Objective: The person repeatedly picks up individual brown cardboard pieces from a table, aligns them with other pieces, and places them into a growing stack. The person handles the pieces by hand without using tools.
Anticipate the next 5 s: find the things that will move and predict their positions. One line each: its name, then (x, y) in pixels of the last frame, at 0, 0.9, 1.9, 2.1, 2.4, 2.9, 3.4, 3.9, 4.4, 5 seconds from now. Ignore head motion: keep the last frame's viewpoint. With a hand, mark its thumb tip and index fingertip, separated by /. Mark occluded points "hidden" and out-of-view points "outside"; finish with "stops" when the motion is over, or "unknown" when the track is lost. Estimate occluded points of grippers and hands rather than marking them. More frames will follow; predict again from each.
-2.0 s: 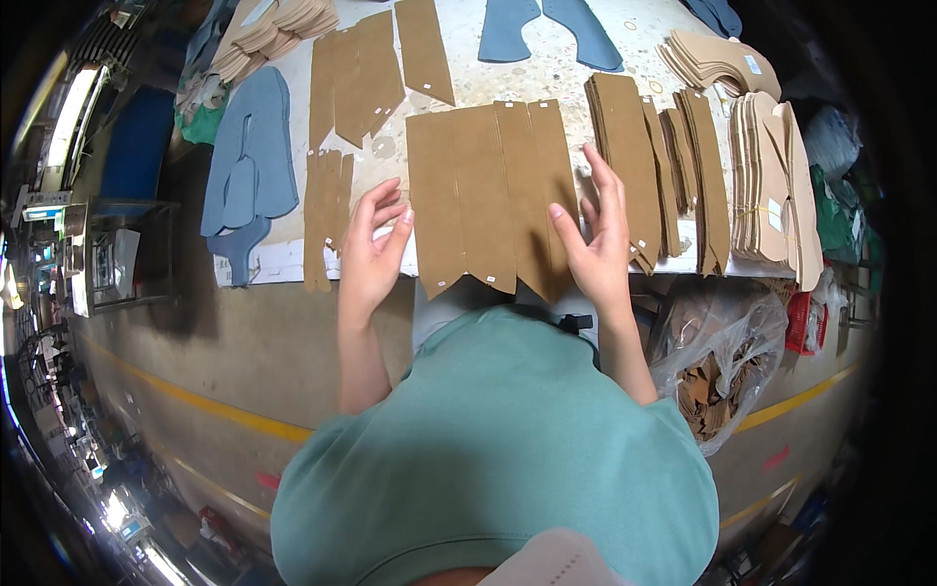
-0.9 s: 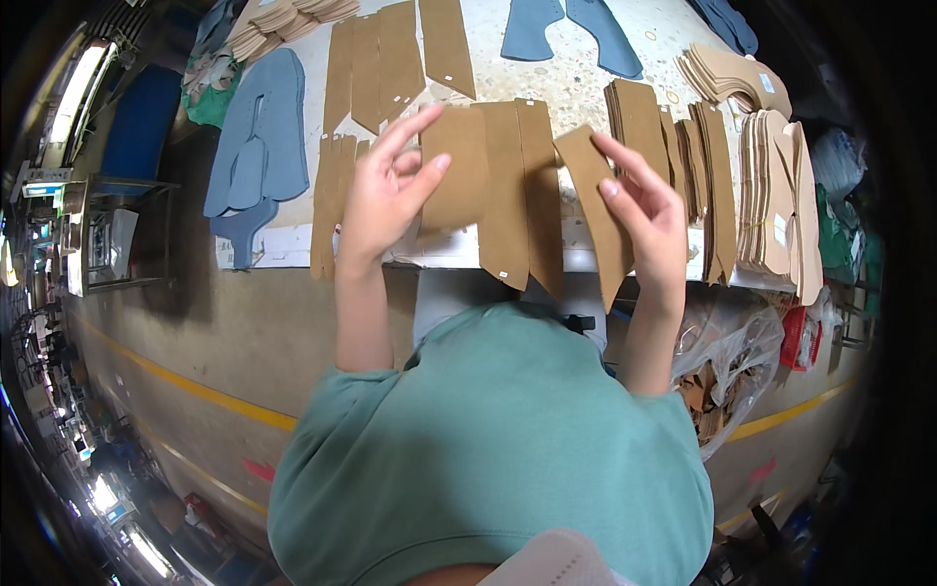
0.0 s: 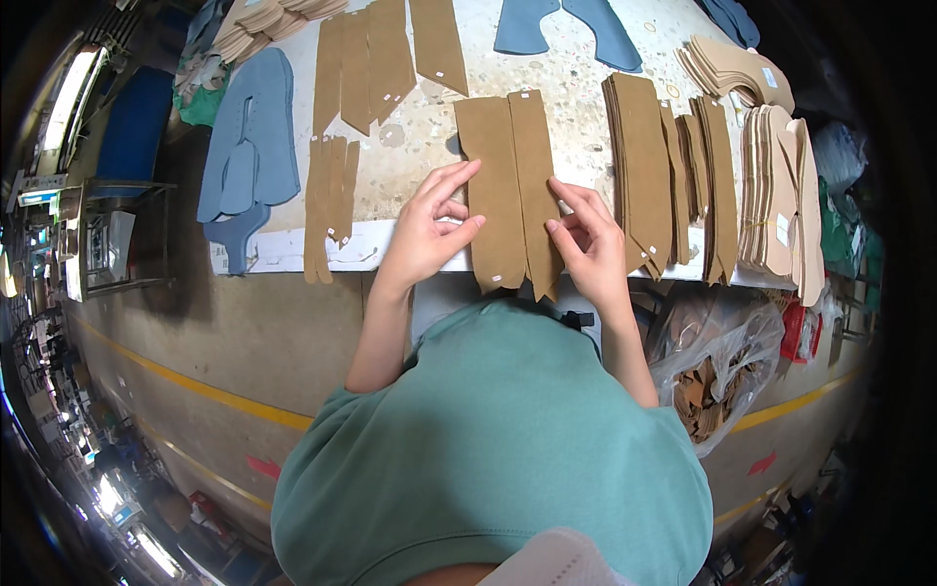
wide brown cardboard piece: (492, 190) (490, 191) (490, 193) (490, 193) (490, 193) (490, 193) (489, 192) (492, 190) (493, 195) (539, 163)
narrow brown cardboard piece: (534, 196) (576, 156) hidden hidden hidden hidden hidden hidden hidden hidden
narrow brown cardboard piece: (536, 190) (569, 149) (715, 182) (714, 182) (718, 181) (723, 188) stops
left hand: (478, 223)/(476, 162) (467, 224)/(468, 162) (472, 211)/(471, 160) (473, 214)/(471, 160) (474, 217)/(472, 159) (482, 226)/(472, 165) (482, 237)/(464, 173) (479, 245)/(467, 192) (472, 237)/(469, 199) (473, 216)/(483, 198)
right hand: (552, 226)/(552, 181) (605, 179)/(577, 144) (735, 182)/(734, 152) (728, 198)/(728, 168) (712, 236)/(736, 209) (635, 228)/(643, 188) (511, 179)/(505, 145) (511, 173)/(502, 133) (514, 190)/(533, 126) (574, 184)/(545, 143)

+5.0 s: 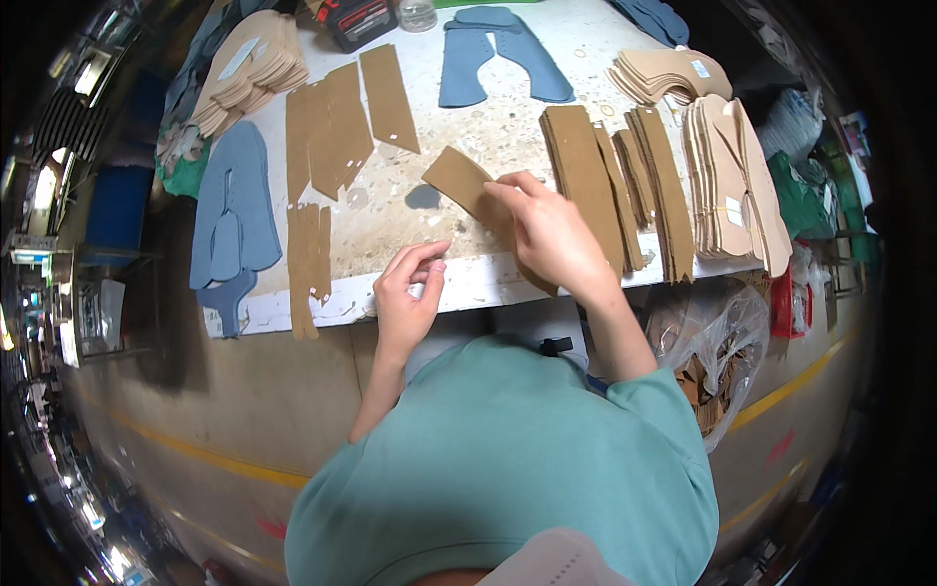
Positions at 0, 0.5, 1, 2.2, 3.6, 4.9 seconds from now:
wide brown cardboard piece: (486, 205) (587, 188) stops
wide brown cardboard piece: (346, 125) (346, 125) (346, 125) (346, 125) (409, 215) (397, 187)
wide brown cardboard piece: (388, 97) (388, 97) (388, 97) (388, 97) (388, 97) (448, 164)
left hand: (438, 263)/(444, 245) (438, 257)/(445, 247) (439, 260)/(444, 250) (404, 262)/(411, 250) (410, 166)/(411, 154) (442, 245)/(433, 215)
right hand: (523, 218)/(492, 185) (605, 194)/(603, 162) (607, 201)/(600, 168) (557, 231)/(548, 216) (475, 266)/(467, 247) (496, 226)/(493, 201)

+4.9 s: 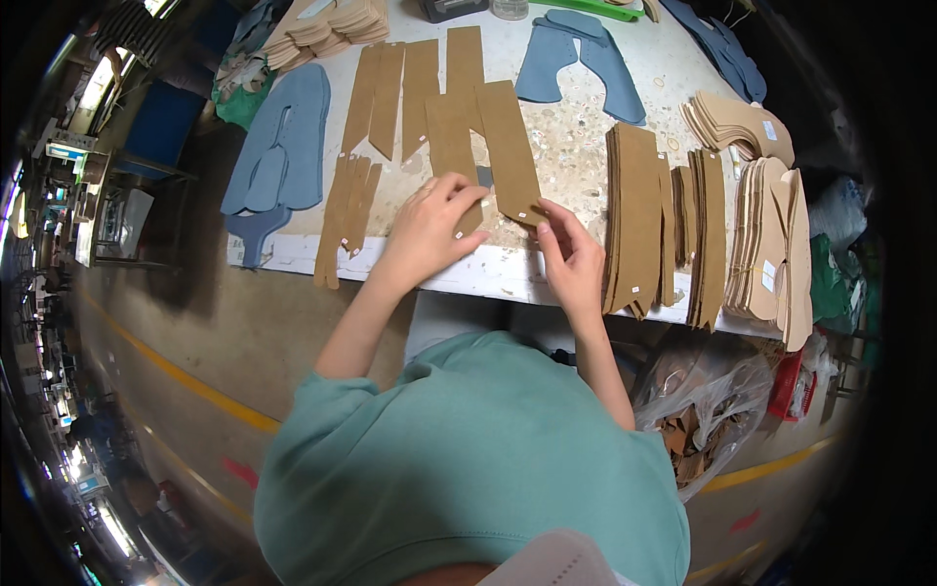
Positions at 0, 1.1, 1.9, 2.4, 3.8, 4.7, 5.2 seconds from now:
wide brown cardboard piece: (454, 161) (452, 214) (448, 228) (445, 220) stops
wide brown cardboard piece: (508, 154) (505, 209) (489, 222) stops
narrow brown cardboard piece: (362, 97) (362, 97) (362, 97) (362, 97) (366, 94) (514, 162) (515, 203)
left hand: (483, 229)/(483, 198) (435, 295)/(439, 306) (429, 291)/(429, 297) (357, 241)/(362, 240) (373, 107)/(346, 92) (486, 162)/(489, 160) (391, 107)/(367, 96)
right hand: (541, 225)/(544, 200) (531, 244)/(528, 205) (520, 264)/(513, 224) (531, 234)/(529, 218) (531, 235)/(525, 218) (563, 222)/(562, 192) (533, 247)/(532, 210)

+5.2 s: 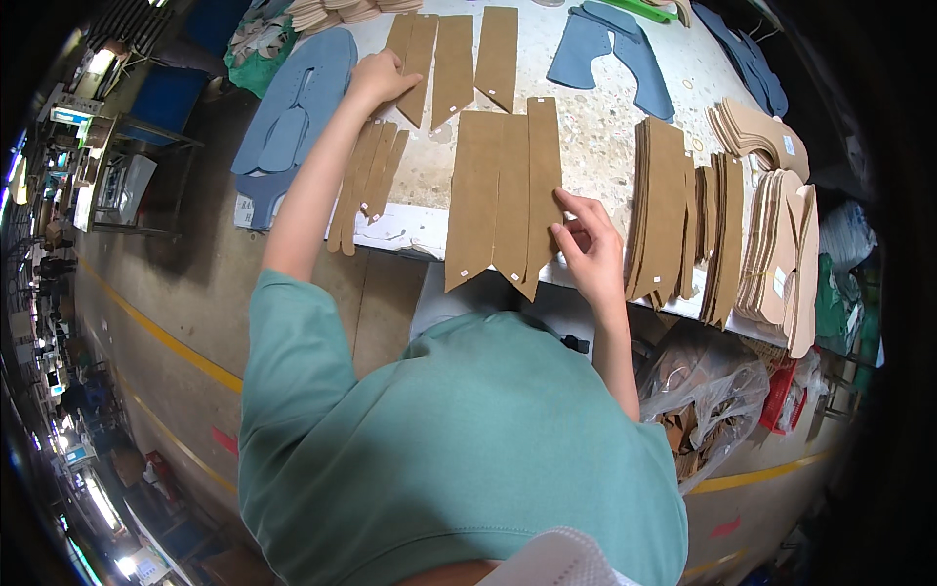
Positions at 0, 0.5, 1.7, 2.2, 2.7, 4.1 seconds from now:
narrow brown cardboard piece: (543, 183) (562, 207) (559, 203) (565, 198) (549, 190) (549, 190)
narrow brown cardboard piece: (416, 69) (414, 72) (585, 190) stops
left hand: (418, 78)/(392, 66) (418, 75)/(396, 55) (547, 243)/(546, 187) (550, 255)/(550, 193) (366, 167)/(367, 154) (369, 177)/(354, 176)
right hand: (556, 229)/(558, 192) (576, 255)/(575, 215) (594, 238)/(596, 205) (595, 246)/(598, 214) (620, 256)/(616, 230) unknown

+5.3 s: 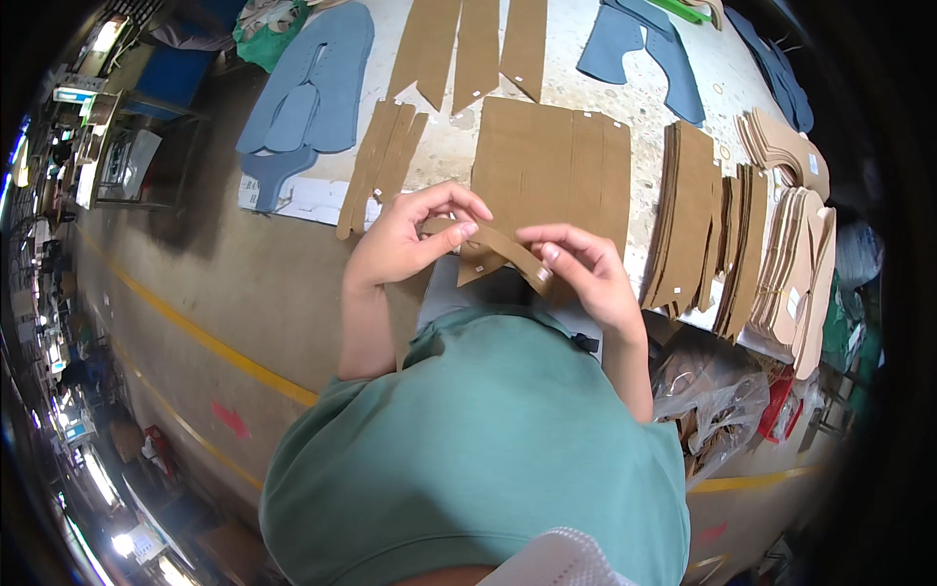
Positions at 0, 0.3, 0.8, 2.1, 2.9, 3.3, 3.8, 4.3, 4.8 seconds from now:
thin brown cardboard strip: (488, 237) (504, 243) (533, 201) (540, 206) stops
thin brown cardboard strip: (363, 168) (363, 168) (363, 168) (364, 165) (364, 167) (346, 164) (483, 280) (540, 224) (549, 223)
left hand: (476, 234)/(486, 223) (501, 243)/(512, 229) (495, 214)/(506, 203) (371, 123)/(360, 118) (380, 121)/(367, 117) (340, 103)/(339, 92) (511, 294)/(514, 287) (455, 222)/(447, 225) (509, 228)/(509, 215)
right hand: (533, 253)/(512, 237) (518, 249)/(514, 212) (581, 195)/(572, 165) (636, 221)/(639, 199) (628, 233)/(627, 216) (625, 234)/(623, 217) (524, 297)/(530, 295) (609, 232)/(626, 235) (626, 235)/(634, 229)

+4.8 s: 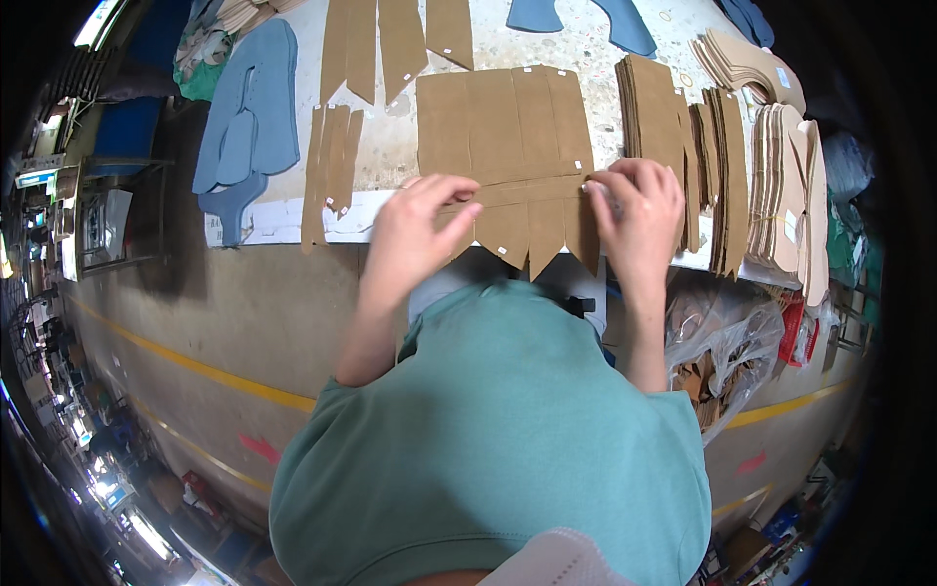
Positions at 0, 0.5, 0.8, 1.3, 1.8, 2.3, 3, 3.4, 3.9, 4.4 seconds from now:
narrow brown cardboard piece: (574, 154) (574, 154) (574, 154) (574, 154) (574, 154) (574, 154) (574, 154) (574, 154) (576, 153) (601, 186)
thin brown cardboard strip: (505, 176) (512, 171) (510, 170) (549, 147) (602, 120) (704, 163) hidden hidden hidden hidden
thin brown cardboard strip: (505, 192) (516, 176) (516, 175) (564, 160) (638, 141) (723, 177) hidden hidden hidden hidden
left hand: (470, 206)/(467, 192) (463, 184)/(462, 174) (461, 178)/(464, 168) (581, 151)/(586, 146) (601, 124)/(595, 162) (702, 229)/(714, 248) (655, 320)/(658, 342) (459, 180)/(482, 174) (515, 191)/(514, 160) (439, 152)/(443, 137)
right hand: (596, 186)/(603, 178) (584, 175)/(593, 172) (576, 163)/(583, 161) (578, 161)/(586, 152) (625, 116)/(623, 106) (717, 77)/(711, 70) (717, 140)/(723, 153) (685, 209)/(689, 236) (567, 168)/(598, 108) (599, 171)/(598, 115)

